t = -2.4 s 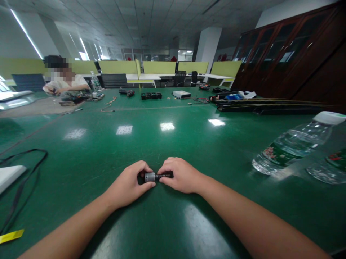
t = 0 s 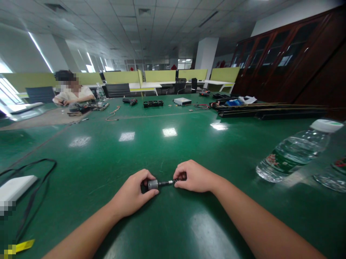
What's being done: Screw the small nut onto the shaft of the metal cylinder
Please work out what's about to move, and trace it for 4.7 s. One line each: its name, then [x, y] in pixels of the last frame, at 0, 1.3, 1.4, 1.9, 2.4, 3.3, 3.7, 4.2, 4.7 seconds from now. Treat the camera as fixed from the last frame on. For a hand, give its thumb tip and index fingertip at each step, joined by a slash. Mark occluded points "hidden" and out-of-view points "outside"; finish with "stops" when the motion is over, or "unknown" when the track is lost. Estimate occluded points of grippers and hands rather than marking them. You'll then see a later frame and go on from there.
small dark sleeve-like nut: [180, 178] [168, 184] [168, 184] [170, 184] [171, 183] [181, 175] [177, 178] [171, 181] [169, 182]
right hand: [176, 185]/[174, 182] [162, 190]/[158, 186] [163, 190]/[159, 187] [164, 192]/[162, 188] [166, 190]/[165, 187] [178, 181]/[175, 179] [172, 186]/[170, 183] [166, 187]/[160, 183] [162, 185]/[159, 184]

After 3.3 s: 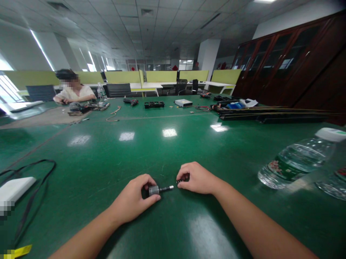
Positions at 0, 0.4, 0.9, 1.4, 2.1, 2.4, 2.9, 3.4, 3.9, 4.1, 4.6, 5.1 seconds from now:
small dark sleeve-like nut: [183, 180] [179, 184] [173, 187] [172, 187] [171, 187] [172, 187] [173, 188] [174, 187] [175, 187] [176, 186] [183, 179] [176, 185]
right hand: [180, 186]/[177, 184] [174, 192]/[172, 188] [168, 192]/[162, 188] [163, 191]/[161, 189] [165, 193]/[162, 190] [166, 193]/[162, 190] [167, 194]/[165, 190] [168, 193]/[166, 191] [169, 193]/[168, 191] [170, 193]/[169, 191] [179, 185]/[178, 183] [171, 193]/[168, 188]

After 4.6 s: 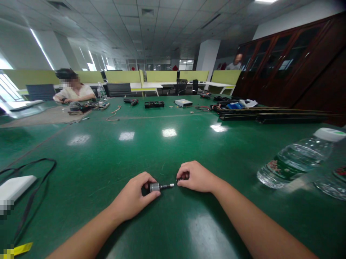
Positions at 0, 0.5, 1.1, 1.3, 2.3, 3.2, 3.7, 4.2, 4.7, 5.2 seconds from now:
small dark sleeve-like nut: [182, 178] [176, 183] [172, 188] [171, 188] [173, 187] [175, 187] [177, 185] [182, 181] [174, 185] [172, 187]
right hand: [179, 184]/[178, 182] [171, 192]/[167, 187] [167, 193]/[162, 190] [166, 194]/[162, 190] [169, 193]/[163, 190] [169, 195]/[168, 191] [172, 193]/[171, 190] [180, 188]/[178, 185] [170, 192]/[166, 188] [166, 194]/[162, 189]

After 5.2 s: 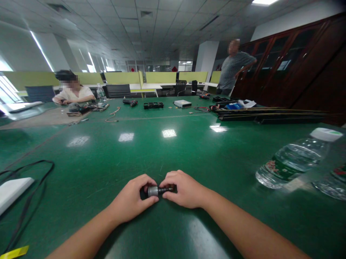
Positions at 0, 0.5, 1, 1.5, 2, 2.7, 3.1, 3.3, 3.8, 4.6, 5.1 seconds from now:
small dark sleeve-like nut: [170, 189] [170, 188] [172, 189] [172, 188] [174, 187] [175, 187] [177, 185] [180, 182] [173, 185] [169, 189] [170, 189]
right hand: [164, 196]/[160, 190] [166, 195]/[161, 191] [167, 195]/[162, 192] [169, 194]/[165, 192] [170, 195]/[166, 192] [171, 193]/[169, 191] [174, 191]/[172, 189] [178, 187]/[176, 186] [169, 193]/[164, 186] [163, 195]/[158, 190] [165, 195]/[160, 191]

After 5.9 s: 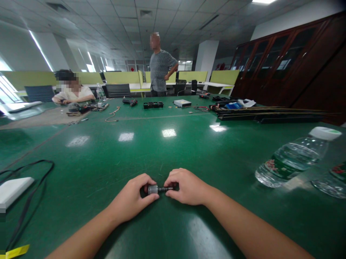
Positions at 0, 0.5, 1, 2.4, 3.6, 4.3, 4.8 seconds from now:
small dark sleeve-like nut: [172, 187] [175, 185] [180, 180] [169, 189] [172, 188] [176, 186] [181, 180]
right hand: [168, 195]/[166, 191] [171, 192]/[169, 189] [178, 187]/[176, 184] [164, 195]/[159, 191] [167, 196]/[165, 192] [172, 193]/[170, 190] [179, 187]/[177, 184]

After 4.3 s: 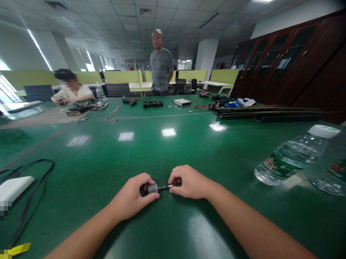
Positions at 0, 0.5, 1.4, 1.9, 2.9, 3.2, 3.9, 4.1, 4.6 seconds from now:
small dark sleeve-like nut: [175, 184] [181, 178] [169, 188] [169, 188] [171, 187] [172, 187] [180, 181] [178, 184] [168, 188]
right hand: [172, 191]/[170, 188] [178, 185]/[176, 182] [163, 194]/[160, 191] [163, 195]/[159, 192] [166, 196]/[164, 192] [168, 194]/[166, 191] [178, 188]/[176, 185] [173, 192]/[169, 187] [163, 198]/[161, 191]

